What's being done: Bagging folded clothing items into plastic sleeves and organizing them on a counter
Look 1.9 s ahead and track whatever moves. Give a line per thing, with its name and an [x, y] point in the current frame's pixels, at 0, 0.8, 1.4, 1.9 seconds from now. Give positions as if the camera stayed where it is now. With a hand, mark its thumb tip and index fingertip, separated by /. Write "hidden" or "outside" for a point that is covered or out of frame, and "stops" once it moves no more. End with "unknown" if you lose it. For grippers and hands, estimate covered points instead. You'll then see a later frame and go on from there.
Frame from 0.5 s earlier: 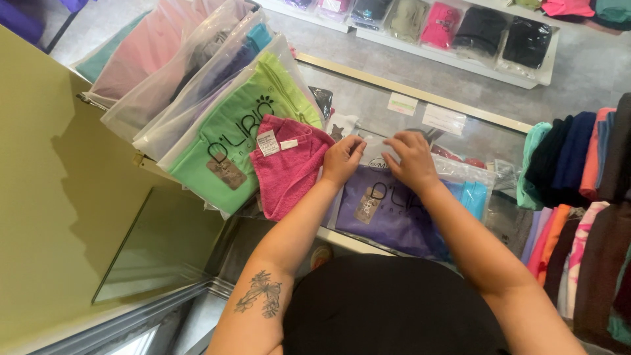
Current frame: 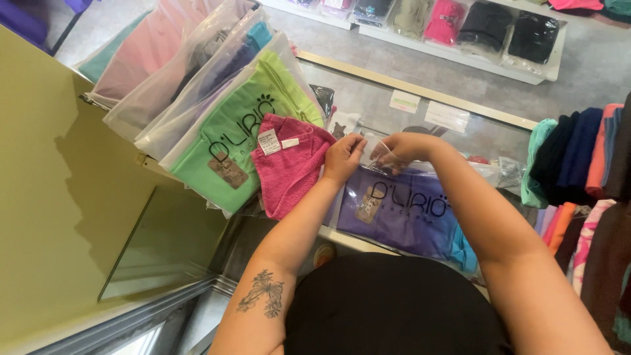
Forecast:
folded purple and turquoise garment: [406, 212] [437, 163] [519, 35] [486, 170]
clear D'Lirio plastic sleeve: [409, 205] [412, 205] [422, 202] [430, 216]
left hand: [365, 141]/[365, 142] [366, 142]/[365, 141] [366, 143]/[361, 131] [346, 148]/[414, 141]
right hand: [380, 163]/[372, 160] [450, 121]/[451, 106] [595, 12]/outside [596, 162]/[595, 135]

